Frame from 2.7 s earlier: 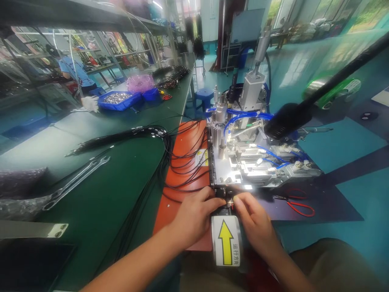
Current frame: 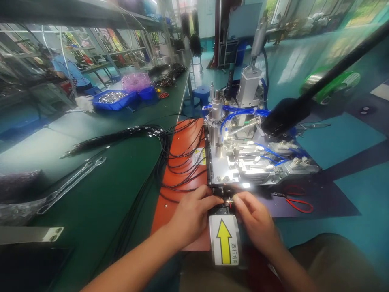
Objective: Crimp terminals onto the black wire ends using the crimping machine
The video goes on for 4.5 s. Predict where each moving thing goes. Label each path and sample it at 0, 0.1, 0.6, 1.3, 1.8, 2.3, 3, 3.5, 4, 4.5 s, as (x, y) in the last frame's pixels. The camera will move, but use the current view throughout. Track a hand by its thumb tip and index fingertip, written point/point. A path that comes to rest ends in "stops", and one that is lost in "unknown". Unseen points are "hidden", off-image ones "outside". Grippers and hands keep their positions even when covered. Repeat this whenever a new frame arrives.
black wire: (169, 199) (169, 199) (169, 198) (170, 198) (169, 198) (166, 201) (153, 208) (151, 209) (151, 211) (149, 212)
left hand: (209, 203)/(224, 202) (209, 203)/(224, 202) (210, 203)/(223, 202) (213, 203)/(223, 201) (215, 205)/(223, 203) (215, 206)/(222, 204) stops
right hand: (235, 198)/(233, 207) (235, 197)/(233, 207) (233, 198)/(233, 207) (233, 198)/(233, 208) (233, 197)/(232, 207) (233, 207)/(231, 215) (234, 207)/(233, 214) (233, 204)/(235, 214) (234, 202)/(233, 203) (234, 201)/(231, 200)

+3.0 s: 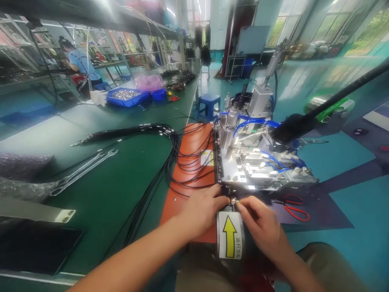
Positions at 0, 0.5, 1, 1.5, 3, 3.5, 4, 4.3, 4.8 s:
black wire: (177, 192) (175, 193) (174, 195) (172, 197) (187, 200) stops
black wire: hidden hidden hidden hidden hidden hidden hidden (158, 173) (178, 196)
right hand: (239, 205)/(238, 212) (238, 202)/(239, 212) (240, 201)/(238, 203) (240, 199)/(236, 199) (241, 243)/(234, 242) (233, 251)/(226, 252) (231, 252)/(225, 255) (233, 254)/(226, 257) (217, 281)/(209, 232)

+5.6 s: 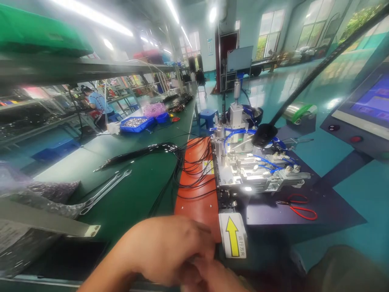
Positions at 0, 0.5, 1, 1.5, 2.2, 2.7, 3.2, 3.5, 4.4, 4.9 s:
black wire: (173, 211) (191, 189) (192, 194) stops
left hand: (196, 276)/(211, 272) (239, 217)/(245, 212) (237, 216)/(240, 213) (233, 210)/(236, 213) (233, 211)/(234, 215) stops
right hand: (189, 289)/(188, 289) (245, 215)/(250, 230) (254, 218)/(252, 209) (256, 215)/(254, 207) (255, 218)/(249, 208) (255, 223)/(247, 204) (254, 224)/(248, 204) (254, 225)/(248, 204) (253, 226)/(246, 206) (246, 206)/(245, 210)

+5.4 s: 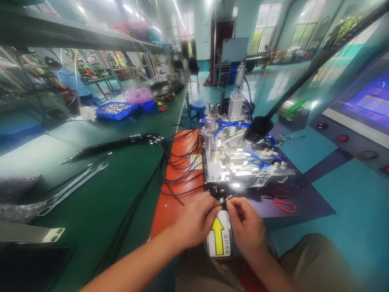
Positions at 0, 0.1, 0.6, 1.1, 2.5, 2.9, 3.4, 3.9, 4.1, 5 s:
right hand: (230, 204)/(228, 208) (230, 205)/(228, 209) (235, 207)/(231, 206) (233, 205)/(232, 208) (228, 205)/(227, 210) (232, 208)/(231, 206) (228, 206)/(229, 208) (226, 201)/(227, 207) (223, 200)/(224, 207) (234, 199)/(233, 207)

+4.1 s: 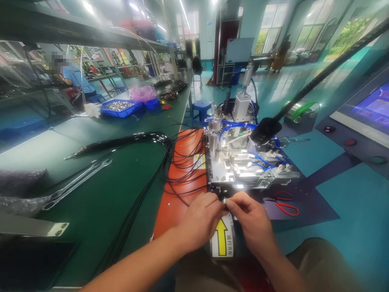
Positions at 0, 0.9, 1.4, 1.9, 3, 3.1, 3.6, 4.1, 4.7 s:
left hand: (225, 211)/(224, 215) (222, 207)/(225, 207) (221, 206)/(223, 207) (223, 210)/(224, 211) (217, 203)/(219, 203) stops
right hand: (227, 201)/(228, 207) (239, 200)/(237, 208) (231, 201)/(231, 207) (227, 198)/(227, 205) (232, 197)/(232, 208) (231, 197)/(230, 207) (229, 196)/(228, 206) stops

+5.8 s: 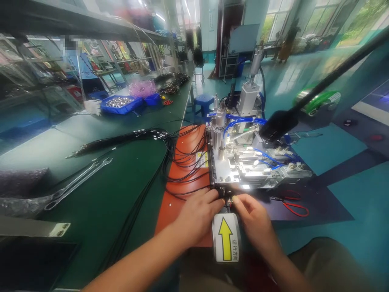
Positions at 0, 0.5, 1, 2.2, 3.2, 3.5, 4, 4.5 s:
right hand: (234, 198)/(232, 207) (232, 199)/(232, 207) (232, 199)/(233, 207) (234, 206)/(232, 212) (237, 199)/(232, 199) (237, 200)/(230, 198) (236, 200)/(233, 204) (234, 198)/(235, 208)

